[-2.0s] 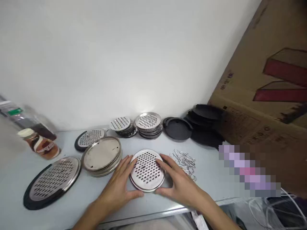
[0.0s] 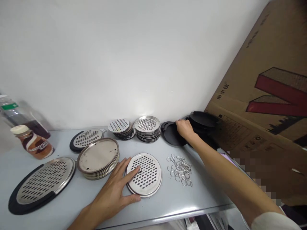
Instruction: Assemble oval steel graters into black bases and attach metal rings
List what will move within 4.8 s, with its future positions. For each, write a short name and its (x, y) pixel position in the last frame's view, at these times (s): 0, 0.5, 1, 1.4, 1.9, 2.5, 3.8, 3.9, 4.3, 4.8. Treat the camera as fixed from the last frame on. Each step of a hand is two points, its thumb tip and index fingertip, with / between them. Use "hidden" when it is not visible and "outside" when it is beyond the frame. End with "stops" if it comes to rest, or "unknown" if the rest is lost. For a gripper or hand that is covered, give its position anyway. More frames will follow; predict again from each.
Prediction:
black plastic base: (175, 134) (175, 152) (167, 169) (157, 174) (154, 174) (151, 176) (145, 178) stops
left hand: (135, 195)/(138, 168) (135, 194)/(137, 168) (134, 191)/(135, 167) (136, 192)/(137, 168) (139, 190)/(139, 163) (140, 192)/(136, 159) (134, 176)/(136, 163) (134, 178)/(137, 164) (134, 179)/(138, 166) (134, 180)/(138, 168)
right hand: (173, 123)/(174, 127) (188, 142)/(187, 136) (176, 157)/(175, 151) (166, 191)/(166, 161) (163, 193)/(163, 162) (154, 200)/(157, 170) (166, 179)/(167, 191) (170, 175)/(168, 181) (177, 163)/(171, 158) (166, 155)/(160, 152)

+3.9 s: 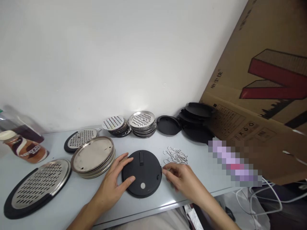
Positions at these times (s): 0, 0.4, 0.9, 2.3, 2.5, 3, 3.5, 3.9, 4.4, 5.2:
small metal ring hook: hidden hidden (156, 149) (156, 148) (152, 148) (140, 153) (139, 154) stops
left hand: (130, 173)/(133, 159) (131, 174)/(134, 162) (130, 176)/(134, 164) (143, 148)/(142, 149) (140, 157)/(140, 157) (138, 156)/(140, 149) (137, 152)/(140, 150) (137, 153)/(141, 152) (138, 153)/(139, 152) (139, 155)/(141, 153)
right hand: (165, 168)/(164, 173) (172, 155)/(167, 150) (161, 148)/(156, 146) (162, 154)/(156, 148) (158, 152)/(153, 150) (144, 156)/(144, 160) (144, 156)/(139, 155) (143, 159)/(139, 157) (142, 156)/(139, 154) (144, 159)/(138, 157)

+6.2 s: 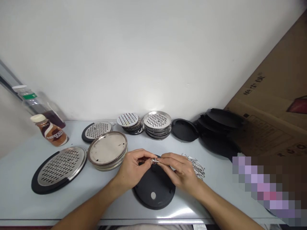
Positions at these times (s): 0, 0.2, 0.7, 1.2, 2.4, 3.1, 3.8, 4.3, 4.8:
small metal ring hook: (155, 161) (156, 160) (156, 160) (155, 156) (154, 154) (152, 154) (154, 154) (156, 156) (153, 156)
left hand: (152, 159)/(156, 158) (150, 157)/(155, 155) (154, 156)/(156, 157) (151, 157)/(155, 156) (150, 155)/(154, 156) (149, 156)/(155, 155) (153, 166)/(155, 156) (156, 171)/(155, 158) (156, 171)/(156, 158)
right hand: (163, 165)/(157, 162) (162, 163)/(158, 161) (158, 164)/(157, 160) (159, 157)/(157, 157) (160, 158)/(154, 157) (159, 157)/(151, 156) (159, 158)/(151, 156) (160, 160)/(154, 156) (156, 160)/(149, 156)

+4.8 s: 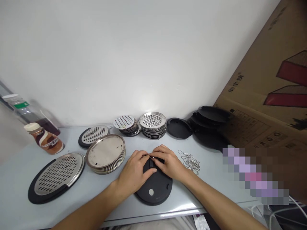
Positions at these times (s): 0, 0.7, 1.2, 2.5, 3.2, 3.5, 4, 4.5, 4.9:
small metal ring hook: (151, 155) (154, 151) (157, 155) (152, 153) (151, 153) (150, 154) (152, 154) (154, 152) (158, 153)
left hand: (154, 169)/(154, 157) (150, 151)/(152, 151) (155, 156)/(155, 157) (148, 154)/(152, 152) (147, 154)/(151, 154) (148, 158)/(153, 154) (152, 164)/(154, 155) (152, 163)/(155, 151) (152, 218)/(158, 172)
right hand: (154, 159)/(147, 155) (159, 151)/(154, 148) (160, 151)/(151, 149) (158, 155)/(152, 155) (158, 157)/(149, 155) (157, 156)/(149, 155) (158, 157)/(150, 157) (161, 156)/(153, 154) (163, 151)/(158, 149)

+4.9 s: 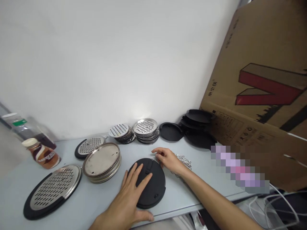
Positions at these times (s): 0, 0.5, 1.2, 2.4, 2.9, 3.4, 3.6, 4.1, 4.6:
perforated steel grater: hidden hidden (32, 163) (61, 176) (56, 176) stops
black plastic base: (146, 183) (147, 173) (22, 172) (54, 185) (48, 185) stops
shallow steel tray: (102, 159) (102, 159) (102, 159) (102, 159) (102, 159) (103, 159) (102, 160) (122, 159) (153, 174)
left hand: (149, 221)/(152, 175) (132, 186)/(140, 171) outside/(9, 174) (39, 190)/(33, 196) (85, 162)/(84, 158) (91, 152)/(92, 152) (91, 150)/(91, 150) (109, 145)/(109, 144) (139, 159)/(142, 161)
right hand: (157, 155)/(152, 153) (157, 150)/(156, 152) (151, 160)/(150, 165) (170, 161)/(167, 166) unknown

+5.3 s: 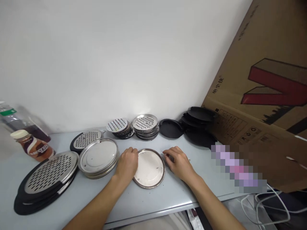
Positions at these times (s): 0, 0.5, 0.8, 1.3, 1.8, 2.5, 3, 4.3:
flat toothed metal disc: (118, 125) (118, 125) (118, 124) (119, 123) (133, 138) (150, 169) (148, 169) (147, 170)
left hand: (136, 154)/(138, 156) (129, 138)/(126, 131) (124, 129)/(114, 118) (125, 130)/(116, 115) (137, 150)/(132, 126) (152, 190)/(153, 156) (144, 182)/(144, 157) (141, 182)/(144, 157)
right hand: (167, 156)/(163, 154) (172, 158)/(163, 152) (171, 157)/(163, 152) (170, 158)/(162, 152) (169, 156)/(163, 151) (163, 159)/(158, 156) (158, 167)/(156, 161) (156, 175)/(154, 163)

